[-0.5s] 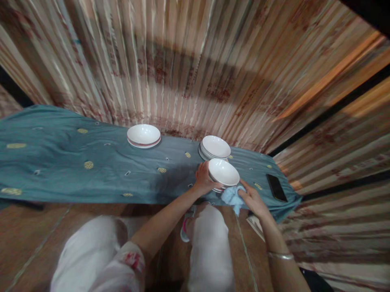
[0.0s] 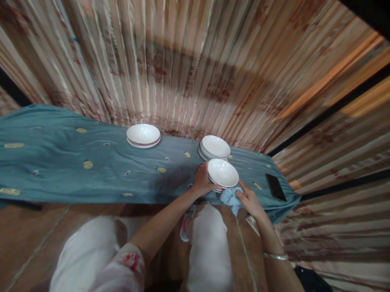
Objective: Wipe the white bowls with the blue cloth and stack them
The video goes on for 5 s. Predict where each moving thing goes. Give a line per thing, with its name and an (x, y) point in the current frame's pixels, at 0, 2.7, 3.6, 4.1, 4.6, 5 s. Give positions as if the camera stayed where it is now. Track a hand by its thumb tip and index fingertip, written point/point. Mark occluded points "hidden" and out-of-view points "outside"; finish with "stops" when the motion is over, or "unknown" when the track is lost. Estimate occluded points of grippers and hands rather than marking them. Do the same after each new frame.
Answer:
blue cloth: (230, 198) (157, 154) (181, 171) (161, 164) (155, 160) (158, 150)
white bowl with red flower pattern: (143, 134) (146, 129) (159, 161) stops
left hand: (222, 190)/(211, 162) (148, 153)/(138, 142) (152, 173)/(148, 166) (152, 169)/(151, 159) stops
right hand: (236, 190)/(232, 178) (161, 141)/(164, 138) (183, 159)/(186, 157) (164, 164)/(161, 159) (153, 170)/(147, 164) (155, 162)/(149, 154)

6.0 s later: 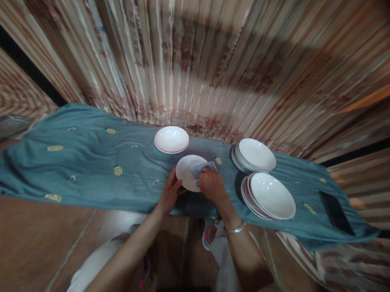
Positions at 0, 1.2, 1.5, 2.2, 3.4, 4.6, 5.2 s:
blue cloth: (204, 168) (196, 162) (200, 164) (191, 185) (184, 157) (206, 180) (192, 201)
left hand: (184, 179)/(179, 166) (184, 179)/(180, 166) (184, 179)/(179, 165) (184, 178)/(180, 165) (184, 178)/(181, 165) (185, 182)/(180, 168) (184, 187)/(178, 170)
right hand: (200, 177)/(199, 181) (190, 175)/(188, 172) (197, 176)/(196, 178) (197, 185)/(192, 189) (184, 167)/(178, 159) (206, 184)/(203, 190) (194, 196)/(193, 201)

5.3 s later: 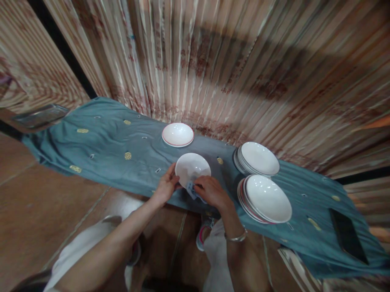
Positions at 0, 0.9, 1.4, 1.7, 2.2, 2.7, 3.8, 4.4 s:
blue cloth: (191, 190) (184, 183) (207, 171) (206, 162) (184, 155) (179, 174) (193, 168) (184, 173)
right hand: (195, 186)/(194, 191) (187, 185)/(182, 186) (205, 180)/(199, 180) (206, 170)/(201, 164) (184, 166)/(179, 156) (186, 179)/(175, 178) (194, 175)/(188, 171) (187, 181)/(178, 178)

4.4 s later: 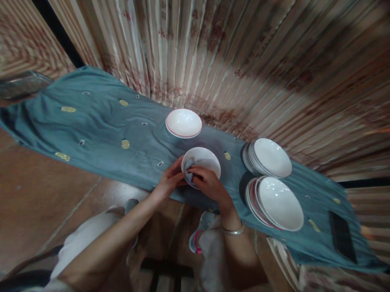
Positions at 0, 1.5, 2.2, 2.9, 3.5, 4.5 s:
blue cloth: (190, 169) (217, 163) (200, 191) (185, 165) (193, 151) (192, 175)
right hand: (193, 177)/(183, 174) (218, 167)/(214, 162) (201, 184)/(196, 184) (187, 173)/(181, 161) (190, 165)/(187, 150) (195, 176)/(189, 180)

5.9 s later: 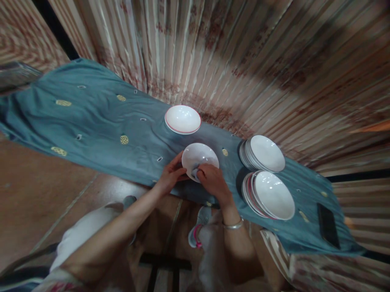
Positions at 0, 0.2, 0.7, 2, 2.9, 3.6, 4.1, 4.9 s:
blue cloth: (196, 171) (193, 172) (188, 161) (193, 168) (185, 158) (193, 178) (209, 163) (194, 151)
right hand: (200, 171)/(197, 176) (197, 171)/(191, 175) (191, 167)/(182, 160) (194, 169)/(193, 175) (187, 156)/(186, 150) (193, 176)/(187, 176) (209, 167)/(203, 171) (198, 156)/(192, 147)

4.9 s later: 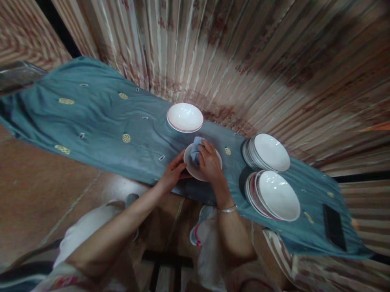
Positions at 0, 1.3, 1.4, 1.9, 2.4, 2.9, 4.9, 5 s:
blue cloth: (196, 150) (219, 162) (224, 159) (226, 156) (228, 157) (212, 150) (211, 161) hidden
left hand: (190, 163)/(189, 149) (187, 162)/(180, 144) (194, 172)/(196, 155) (204, 177)/(208, 177) (203, 162)/(201, 165) (208, 161)/(207, 164) (181, 151)/(194, 150) (180, 152)/(193, 150)
right hand: (200, 154)/(194, 146) (224, 161)/(220, 157) (228, 158)/(222, 154) (229, 158)/(223, 154) (233, 158)/(226, 153) (205, 165)/(204, 146) (216, 159)/(209, 150) unknown

